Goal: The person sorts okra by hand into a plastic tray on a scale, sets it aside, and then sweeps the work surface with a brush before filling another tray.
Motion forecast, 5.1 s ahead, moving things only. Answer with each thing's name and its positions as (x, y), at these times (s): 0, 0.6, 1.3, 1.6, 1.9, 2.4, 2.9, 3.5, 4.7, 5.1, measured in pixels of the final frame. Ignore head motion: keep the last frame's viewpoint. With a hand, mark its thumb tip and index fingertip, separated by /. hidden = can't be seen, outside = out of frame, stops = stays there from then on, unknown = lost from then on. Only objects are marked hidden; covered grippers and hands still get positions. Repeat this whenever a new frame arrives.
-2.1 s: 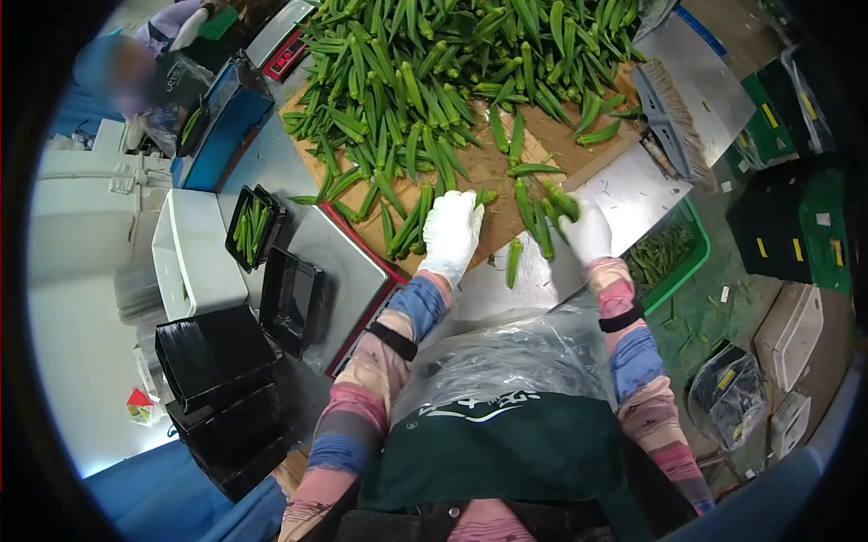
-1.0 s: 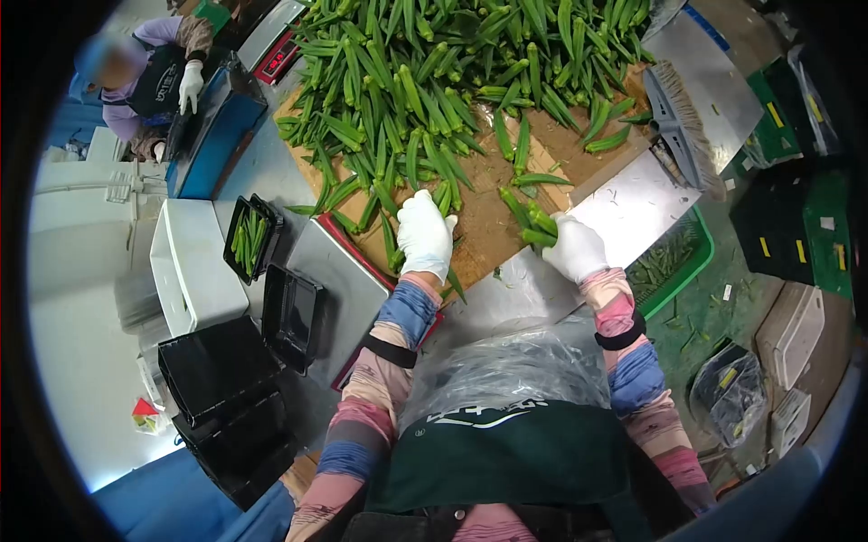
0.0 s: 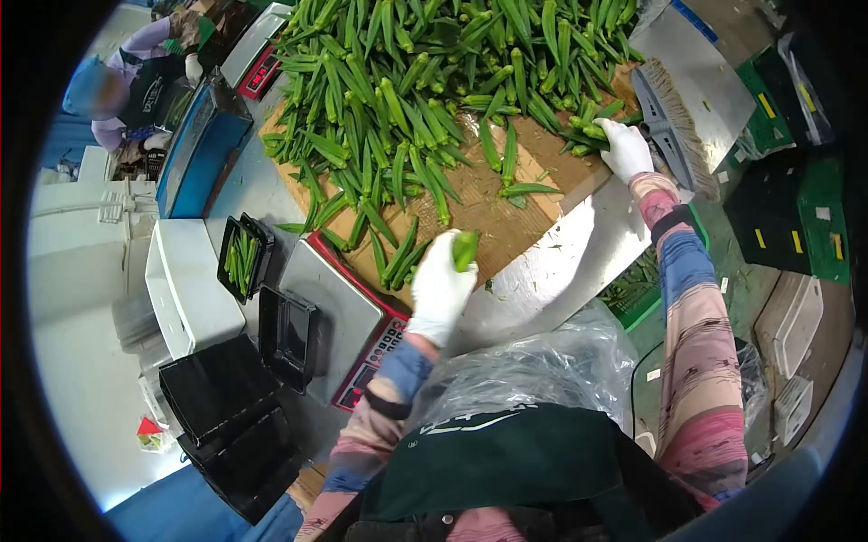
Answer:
black plastic tray: (289, 337) (289, 337) (289, 337) (289, 337) (289, 337) (289, 337) (289, 337) (289, 337) (293, 331) (316, 320)
bunch of green okra pods: (464, 251) (465, 280) (445, 258) (452, 284) (448, 280) (448, 273) (391, 311) (282, 334) (282, 334) (304, 320)
bunch of green okra pods: (589, 134) (530, 261) (656, 305) (565, 294) (552, 289) (545, 286) (424, 299) (298, 347) (300, 338) (324, 327)
left hand: (466, 261)/(453, 233) (484, 288)/(481, 266) (436, 270)/(435, 261) (434, 285)/(440, 269) (434, 293)/(441, 265) (462, 297)/(454, 271) (390, 341)/(386, 296) (260, 344)/(250, 321) (283, 375)/(277, 364) (299, 367)/(299, 357)
right hand: (606, 151)/(598, 122) (529, 279)/(520, 263) (653, 338)/(637, 310) (562, 324)/(551, 305) (547, 313)/(537, 298) (535, 309)/(530, 291) (415, 336)/(420, 287) (327, 345)/(320, 332) (441, 313)/(438, 304) (370, 317)/(360, 304)

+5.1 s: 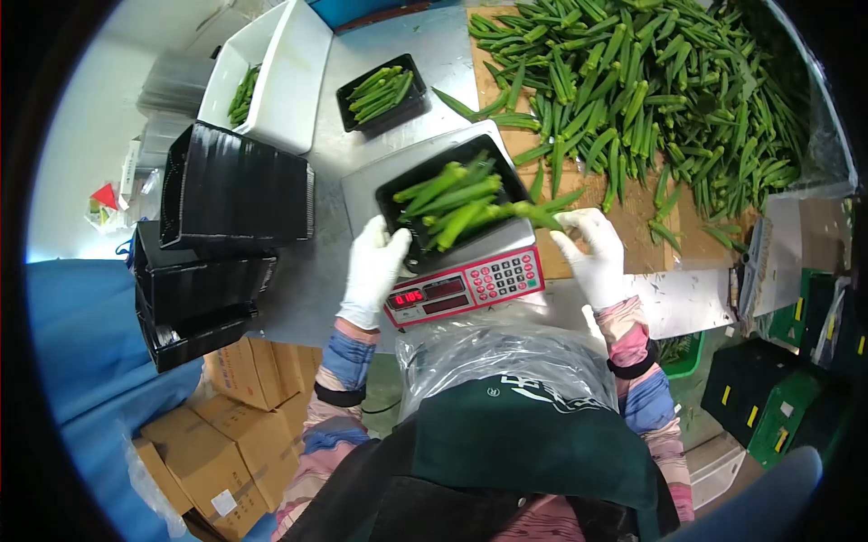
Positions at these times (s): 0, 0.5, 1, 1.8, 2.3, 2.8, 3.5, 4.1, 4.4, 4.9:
black plastic tray: (454, 201) (403, 115) (374, 86) stops
black plastic tray: hidden hidden hidden (153, 176) (414, 202) (411, 199) stops
bunch of green okra pods: (445, 191) (397, 109) (372, 82) stops
bunch of green okra pods: (464, 213) (412, 125) (379, 91) stops
single green okra pod: (665, 234) (665, 234) (665, 234) (664, 236) (686, 227) (750, 138) hidden hidden hidden hidden
loose heap of okra pods: hidden hidden hidden hidden (657, 94) (657, 94) (660, 125) (625, 217) (613, 245) (627, 245)
left hand: (405, 232)/(405, 222) (357, 147)/(363, 143) (313, 101)/(290, 92) (156, 197)/(155, 196) (440, 199)/(438, 169) (699, 57)/(675, 28) (697, 136)/(694, 95) (633, 239)/(653, 231) (586, 300)/(617, 278) (587, 311)/(594, 288)
right hand: (557, 238)/(563, 222) (587, 266)/(584, 252) (581, 273)/(578, 263) (661, 256)/(665, 245) (690, 240)/(694, 233) (757, 150)/(761, 146) (706, 153)/(731, 133) (650, 265)/(668, 229) (629, 302)/(643, 268) (685, 294)/(690, 284)

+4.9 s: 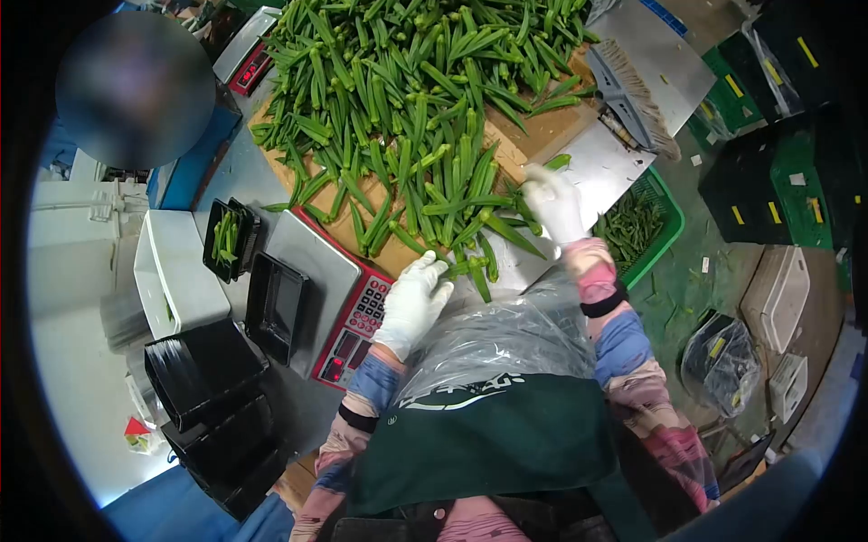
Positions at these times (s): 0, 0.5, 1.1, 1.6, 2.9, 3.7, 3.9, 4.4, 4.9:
bunch of green okra pods: hidden hidden hidden hidden hidden hidden hidden (443, 277) (460, 266)
bunch of green okra pods: hidden hidden hidden hidden hidden (615, 258) (607, 245) (546, 256) (523, 263)
left hand: (447, 287)/(441, 262) (460, 269)/(454, 243) (511, 296)/(516, 247) (524, 280)/(513, 250) (502, 283)/(501, 256) (511, 284)/(510, 254) (502, 280)/(506, 251) (407, 283)/(404, 265) (452, 282)/(451, 260)
right hand: (530, 194)/(530, 180) (552, 232)/(584, 217) (553, 229)/(594, 211) (567, 243)/(595, 219) (595, 260)/(606, 242) (607, 265)/(610, 259) (599, 251)/(603, 242) (542, 266)/(546, 248) (518, 273)/(521, 257)

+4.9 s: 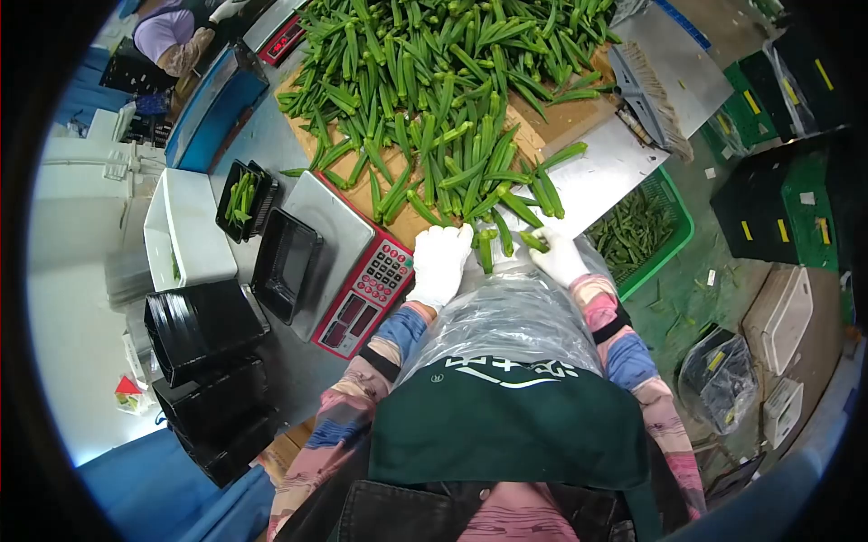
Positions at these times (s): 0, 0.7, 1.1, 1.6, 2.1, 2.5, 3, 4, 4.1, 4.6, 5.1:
bunch of green okra pods: (473, 237) (456, 243) (459, 240) (489, 256) (494, 248) (464, 175) (455, 169) (496, 178) (483, 184) (476, 197) (490, 189)
bunch of green okra pods: (534, 243) (577, 239) (590, 227) (517, 206) (541, 183) (553, 191) (553, 199) (579, 156) (576, 151) (552, 194) (526, 186)
left hand: (464, 252)/(465, 230) (457, 244)/(464, 229) (470, 240)/(476, 222) (500, 264)/(479, 252) (491, 259)/(482, 242) (463, 192)/(453, 172) (460, 187)/(448, 163) (512, 184)/(510, 172) (492, 178)/(503, 171) (490, 198)/(499, 182) (514, 204)/(506, 172)
right hand: (528, 251)/(533, 237) (573, 248)/(578, 237) (578, 230)/(582, 220) (520, 226)/(527, 206) (541, 201)/(555, 184) (554, 213)/(561, 196) (548, 219)/(548, 205) (572, 168)/(590, 162) (568, 166)/(586, 159) (547, 202)/(535, 184) (509, 207)/(519, 175)

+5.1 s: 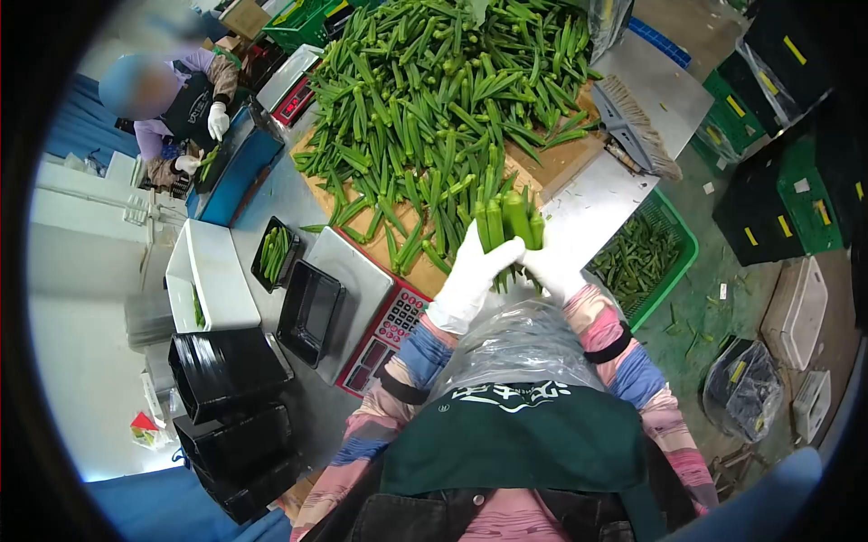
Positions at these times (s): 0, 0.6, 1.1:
bunch of green okra pods: (492, 233) (463, 267) (273, 291)
bunch of green okra pods: (523, 228) (481, 261) (288, 285)
left hand: (514, 243)/(505, 216) (450, 246)/(487, 229) (266, 293)/(283, 256)
right hand: (511, 248)/(518, 218) (513, 254)/(493, 235) (538, 253)/(534, 243)

